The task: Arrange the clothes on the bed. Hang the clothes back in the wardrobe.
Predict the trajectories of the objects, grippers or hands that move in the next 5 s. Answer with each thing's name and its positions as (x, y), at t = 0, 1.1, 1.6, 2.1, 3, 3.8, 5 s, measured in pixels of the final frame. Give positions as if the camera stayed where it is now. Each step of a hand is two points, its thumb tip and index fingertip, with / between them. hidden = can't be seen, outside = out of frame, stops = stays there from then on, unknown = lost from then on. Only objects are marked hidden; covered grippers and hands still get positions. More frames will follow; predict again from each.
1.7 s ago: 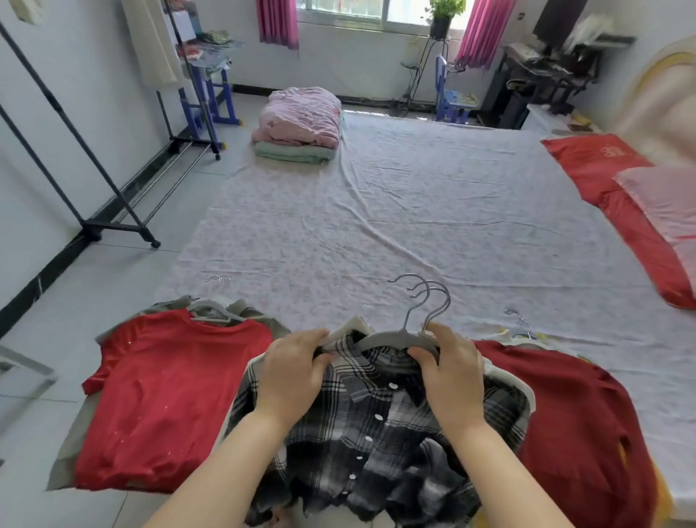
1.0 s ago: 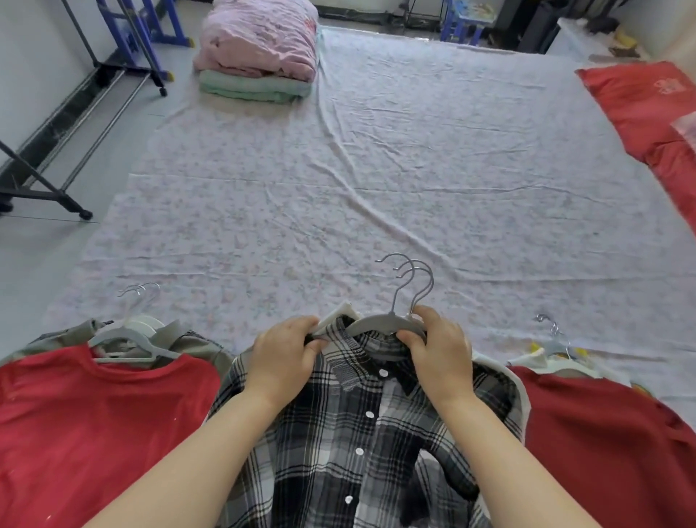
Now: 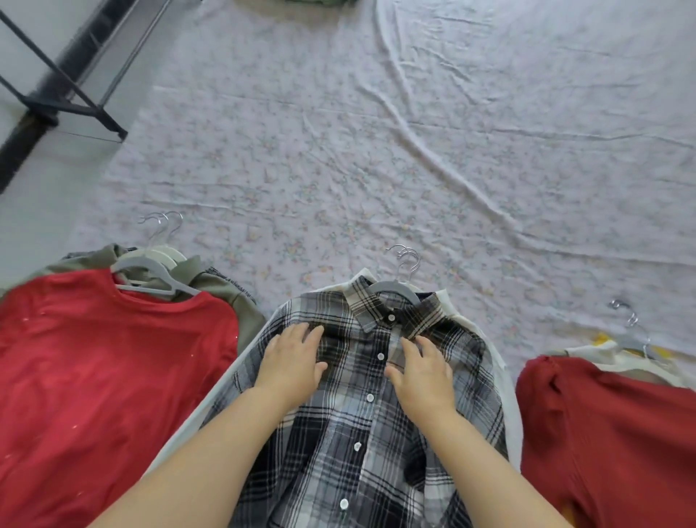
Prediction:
red short-sleeved top: (98, 392) (98, 392) (131, 379) outside hidden hidden hidden
left hand: (328, 354)/(320, 317) (16, 328)/(28, 291) (49, 316)/(59, 285) outside unknown
right hand: (388, 360)/(403, 334) (114, 306)/(138, 284) (145, 273)/(157, 266) outside unknown

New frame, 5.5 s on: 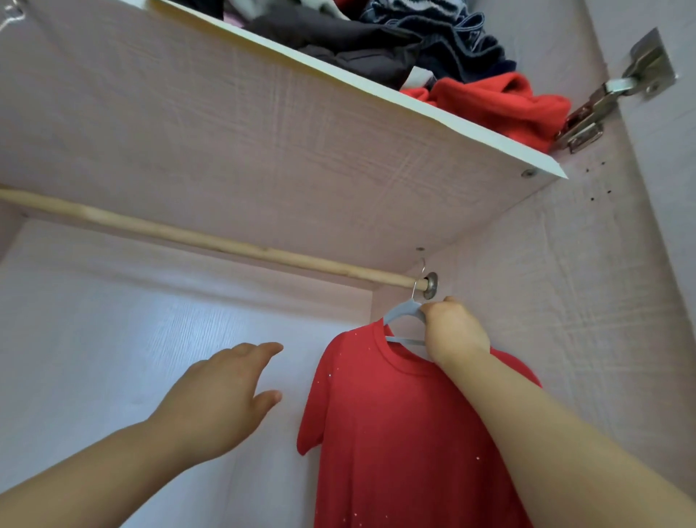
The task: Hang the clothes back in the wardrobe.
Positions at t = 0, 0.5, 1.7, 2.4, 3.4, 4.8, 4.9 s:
red short-sleeved top: (402, 441) (411, 475) hidden hidden hidden hidden hidden
left hand: (289, 373)/(290, 321) (284, 407)/(288, 347) unknown
right hand: (444, 325)/(427, 313) (430, 364)/(423, 340) unknown

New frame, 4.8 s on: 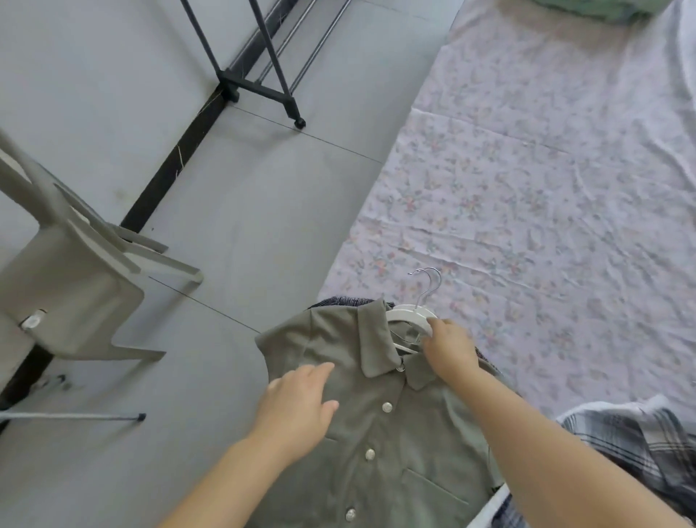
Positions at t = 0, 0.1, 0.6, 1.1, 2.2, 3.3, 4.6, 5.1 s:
olive green button-up shirt: (375, 435) (375, 437) (375, 461) outside hidden hidden hidden hidden
left hand: (336, 389)/(332, 349) (334, 389)/(331, 351) (302, 440)/(298, 388) outside unknown
right hand: (428, 335)/(427, 328) (426, 333)/(425, 329) (410, 371)/(404, 369) unknown

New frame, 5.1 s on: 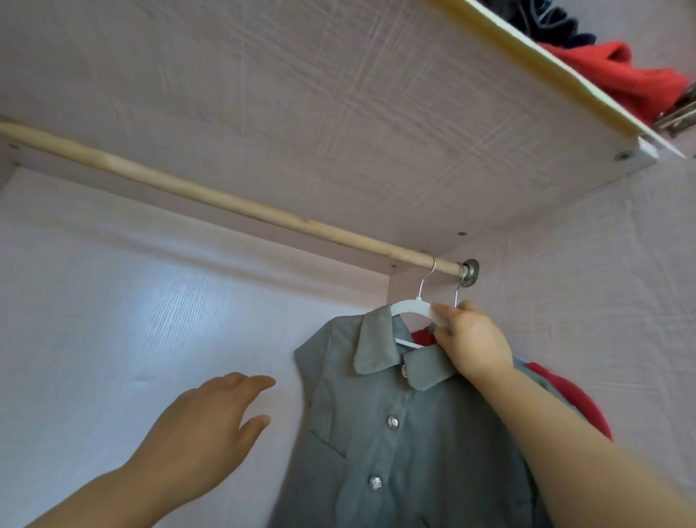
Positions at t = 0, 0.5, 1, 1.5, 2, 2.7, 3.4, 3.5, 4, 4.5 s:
olive green button-up shirt: (402, 446) (383, 466) hidden hidden hidden hidden hidden hidden hidden hidden
left hand: (279, 401)/(288, 355) (263, 431)/(274, 381) outside unknown
right hand: (441, 328)/(432, 310) (437, 339)/(438, 322) outside unknown

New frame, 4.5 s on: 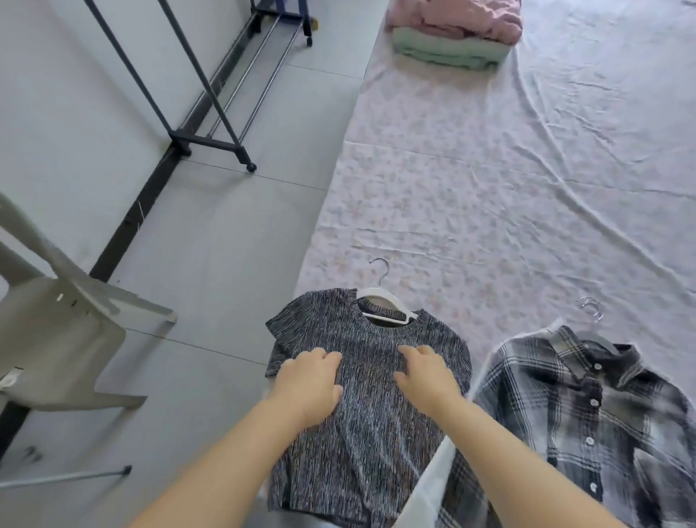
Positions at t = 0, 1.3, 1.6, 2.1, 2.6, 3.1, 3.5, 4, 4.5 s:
dark gray heathered T-shirt: (364, 403) (329, 415) (152, 511) outside hidden hidden hidden hidden hidden
left hand: (343, 379)/(338, 350) (291, 324)/(280, 284) (85, 425)/(83, 382) unknown
right hand: (395, 367)/(400, 342) (363, 320)/(361, 317) (182, 401)/(170, 388) unknown

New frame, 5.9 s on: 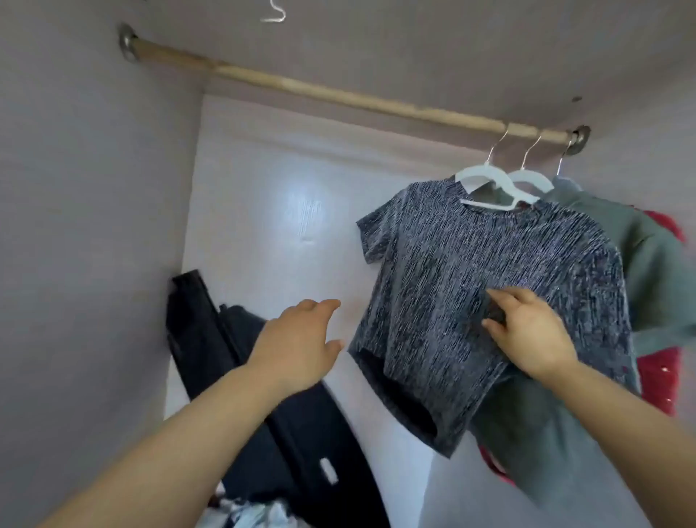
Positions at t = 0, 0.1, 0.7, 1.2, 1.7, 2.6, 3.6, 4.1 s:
left hand: (345, 330)/(339, 287) (318, 392)/(313, 342) unknown
right hand: (482, 319)/(489, 286) (453, 393)/(458, 354) unknown

